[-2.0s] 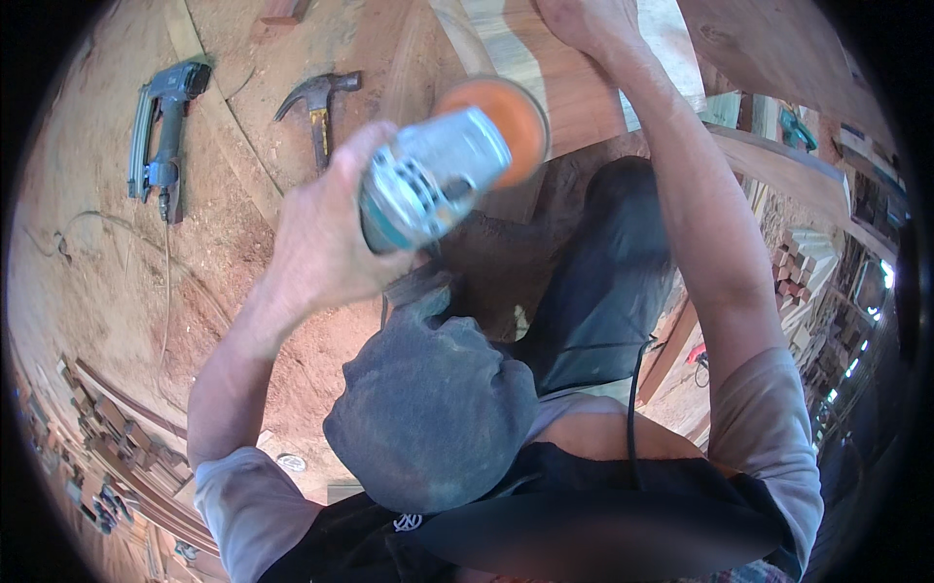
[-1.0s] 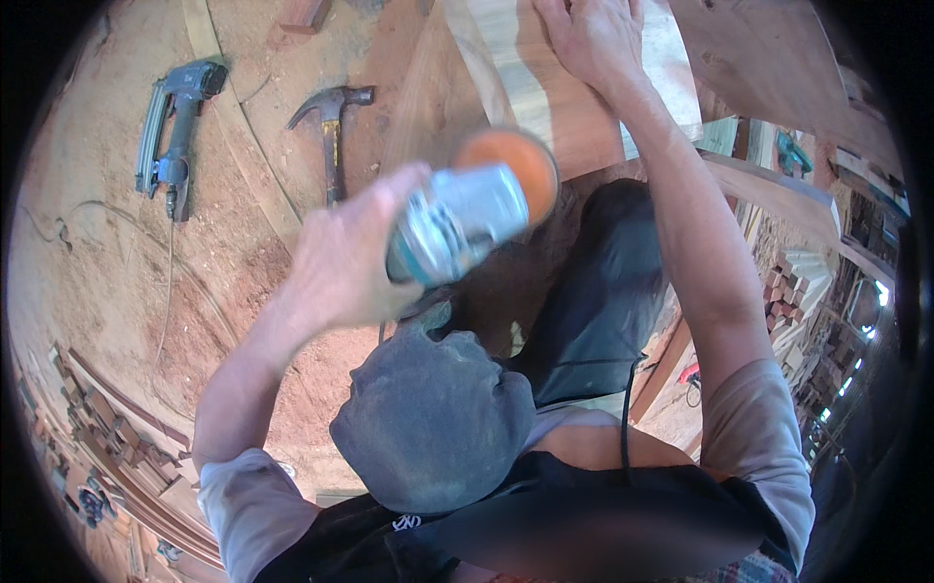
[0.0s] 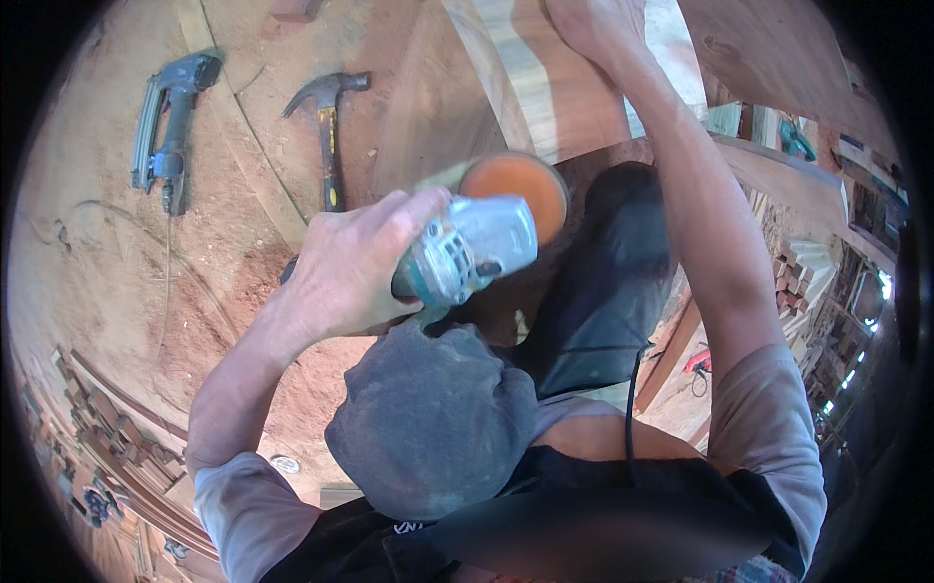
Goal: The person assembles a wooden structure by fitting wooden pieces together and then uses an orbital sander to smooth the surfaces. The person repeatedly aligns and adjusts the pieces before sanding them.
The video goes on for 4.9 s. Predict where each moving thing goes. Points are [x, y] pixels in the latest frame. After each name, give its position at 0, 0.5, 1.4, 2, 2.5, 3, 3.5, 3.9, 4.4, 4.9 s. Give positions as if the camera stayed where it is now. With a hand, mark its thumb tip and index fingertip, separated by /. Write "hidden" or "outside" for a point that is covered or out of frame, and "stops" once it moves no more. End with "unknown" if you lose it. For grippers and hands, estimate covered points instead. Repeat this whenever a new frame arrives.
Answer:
teal disc sander with orange pad: [455, 255] [450, 196] [428, 144] [387, 97] [423, 164] [373, 77] [398, 131] [455, 265] [454, 217] [418, 136]
left hand: [415, 289]/[421, 195] [416, 229]/[406, 118] [411, 193]/[386, 83] [387, 151]/[350, 51] [400, 217]/[376, 106] [378, 128]/[339, 21] [394, 188]/[358, 74] [411, 294]/[426, 197] [413, 254]/[417, 143] [400, 184]/[382, 71]

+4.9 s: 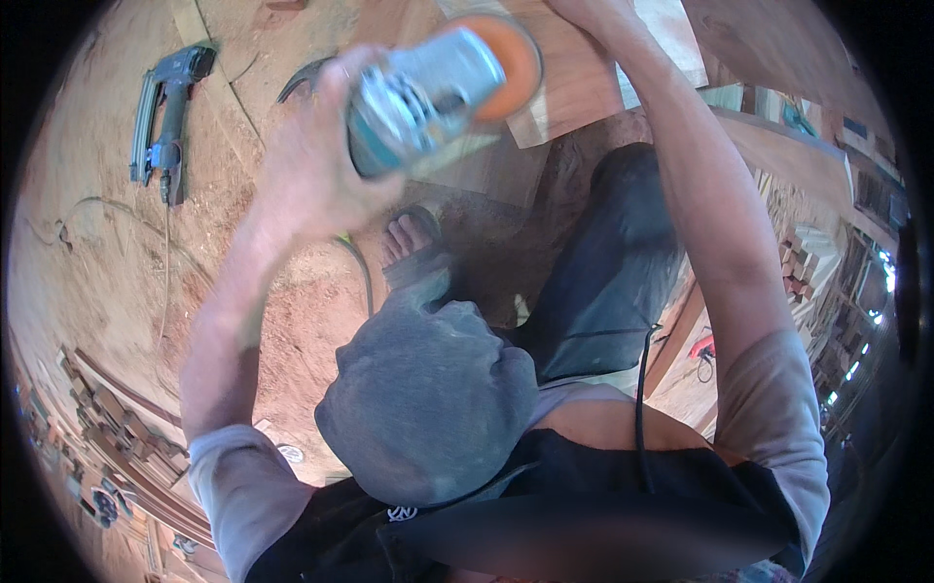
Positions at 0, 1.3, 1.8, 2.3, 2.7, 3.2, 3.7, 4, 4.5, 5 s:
teal disc sander with orange pad: [409, 109] [411, 117] [423, 242] [230, 287] [222, 259] [262, 186] outside [353, 37] outside [364, 62]
pale striped wooden panel: [572, 44] [563, 37] [559, 20] outside outside [571, 15] [577, 22] [570, 19] [575, 23] [569, 19]
left hand: [393, 158]/[372, 46] [400, 178]/[367, 62] [391, 283]/[392, 195] [262, 310]/[196, 276] [258, 282]/[189, 243] [301, 220]/[224, 162] [381, 3]/outside [371, 78]/[326, 5] [392, 45]/outside [374, 125]/[329, 29]

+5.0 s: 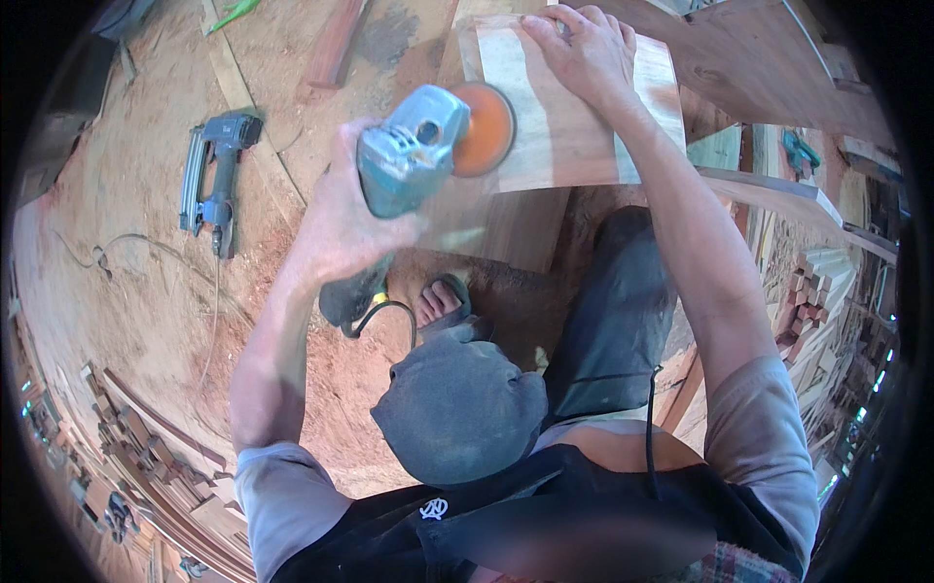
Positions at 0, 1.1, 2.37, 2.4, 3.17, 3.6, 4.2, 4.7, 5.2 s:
teal disc sander with orange pad: [406, 163] [416, 206] [431, 271] [431, 262] [422, 190] [407, 141] [414, 171] [405, 139] [422, 207]
left hand: [417, 219]/[374, 129] [415, 263]/[381, 164] [427, 309]/[396, 210] [429, 308]/[398, 209] [425, 236]/[385, 143] [412, 192]/[379, 94] [425, 226]/[388, 129] [416, 191]/[378, 94] [424, 264]/[385, 163]

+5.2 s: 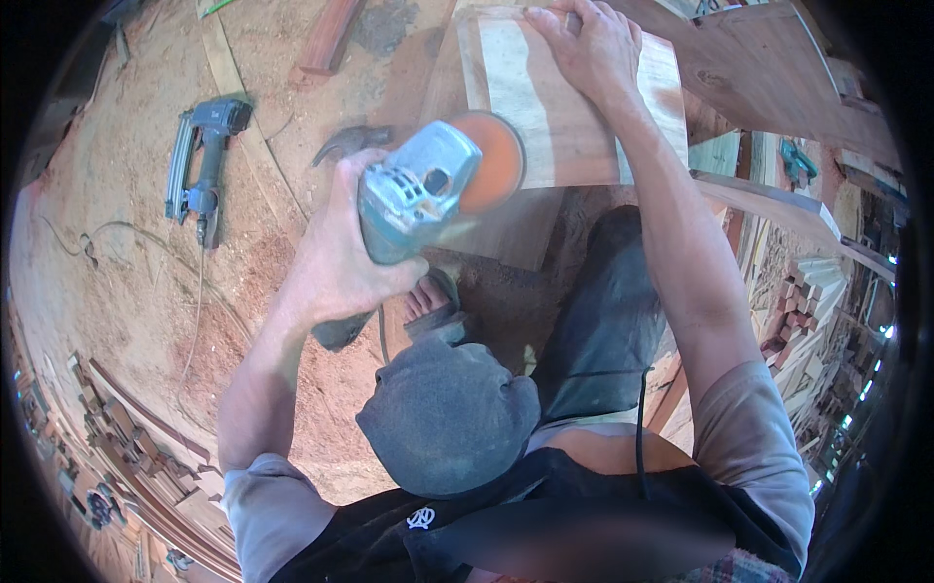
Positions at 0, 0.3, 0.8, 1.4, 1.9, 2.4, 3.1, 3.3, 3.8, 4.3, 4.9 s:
teal disc sander with orange pad: [413, 201] [423, 255] [397, 143] [395, 158] [413, 177] [417, 131] [405, 160] [410, 178] [402, 145] [399, 136] [393, 142]
left hand: [413, 260]/[376, 153] [415, 303]/[382, 200] [399, 205]/[368, 103] [406, 215]/[366, 113] [405, 231]/[375, 130] [415, 189]/[392, 85] [399, 221]/[373, 118] [409, 236]/[381, 130] [402, 206]/[368, 103] [404, 193]/[369, 96] [400, 201]/[365, 101]

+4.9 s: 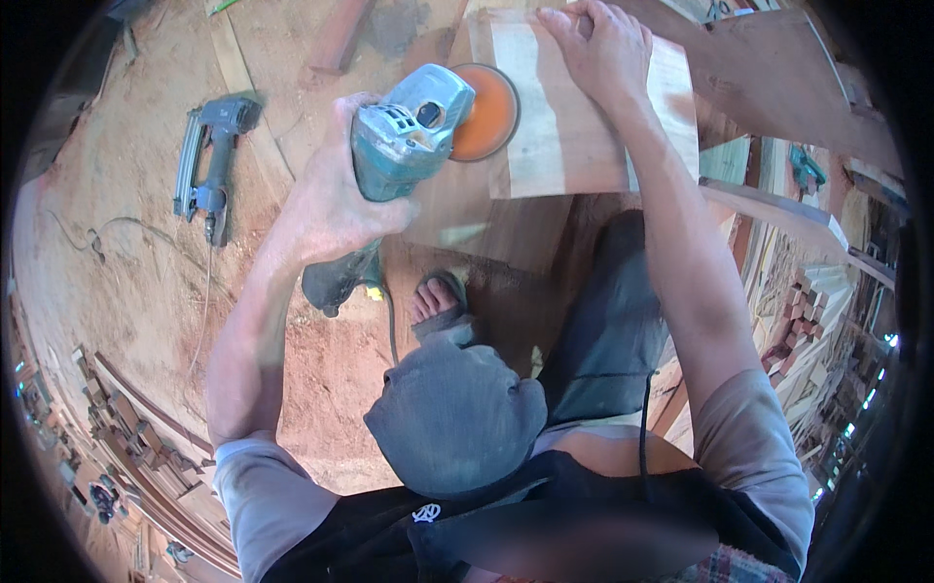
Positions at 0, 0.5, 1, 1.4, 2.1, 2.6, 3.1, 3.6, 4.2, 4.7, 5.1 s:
teal disc sander with orange pad: [403, 146] [415, 255] [420, 218] [410, 190] [431, 193] [293, 267] [235, 238] [282, 332] [292, 342] [302, 355] [302, 355]
pale striped wooden panel: [584, 108] [586, 105] [582, 109] [581, 106] [587, 99] [572, 118] [572, 118] [597, 110] [635, 55] hidden hidden
left hand: [410, 205]/[376, 104] [406, 306]/[378, 204] [409, 271]/[386, 163] [405, 243]/[380, 143] [413, 256]/[391, 154] [310, 292]/[248, 258] [168, 308]/[199, 228] [310, 336]/[267, 336] [334, 368]/[291, 373] [648, 548]/[524, 465] unknown
right hand: [544, 19]/[571, 16] [547, 15]/[577, 15] [546, 16]/[572, 17] [554, 13]/[573, 15] [558, 13]/[579, 13] [437, 298]/[405, 234] [341, 344]/[290, 283] [606, 207]/[622, 121] [686, 140]/[692, 95] unknown

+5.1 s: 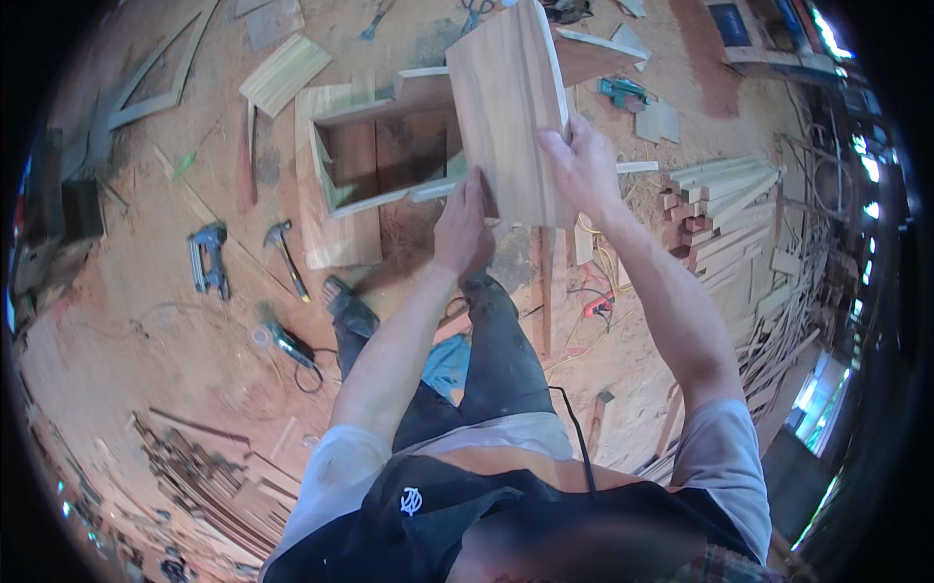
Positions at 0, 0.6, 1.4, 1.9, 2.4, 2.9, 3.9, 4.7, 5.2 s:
pale striped wooden panel: [511, 120] [551, 109] [543, 116] [544, 123] [525, 108] [524, 149] [520, 170] [529, 155] [536, 158]
left hand: [502, 217]/[474, 166] [521, 179]/[514, 146] [517, 181]/[509, 155] [518, 178]/[516, 146] [514, 198]/[495, 142] [445, 169]/[464, 137] [444, 162]/[388, 116] [415, 165]/[395, 128] [440, 142]/[432, 105]
right hand: [545, 132]/[555, 138] [562, 121]/[577, 127] [555, 163]/[558, 122] [565, 195]/[570, 146] [599, 114]/[595, 87] [599, 136]/[575, 118] [594, 130]/[569, 120] [616, 146]/[566, 118] [582, 174]/[560, 155]

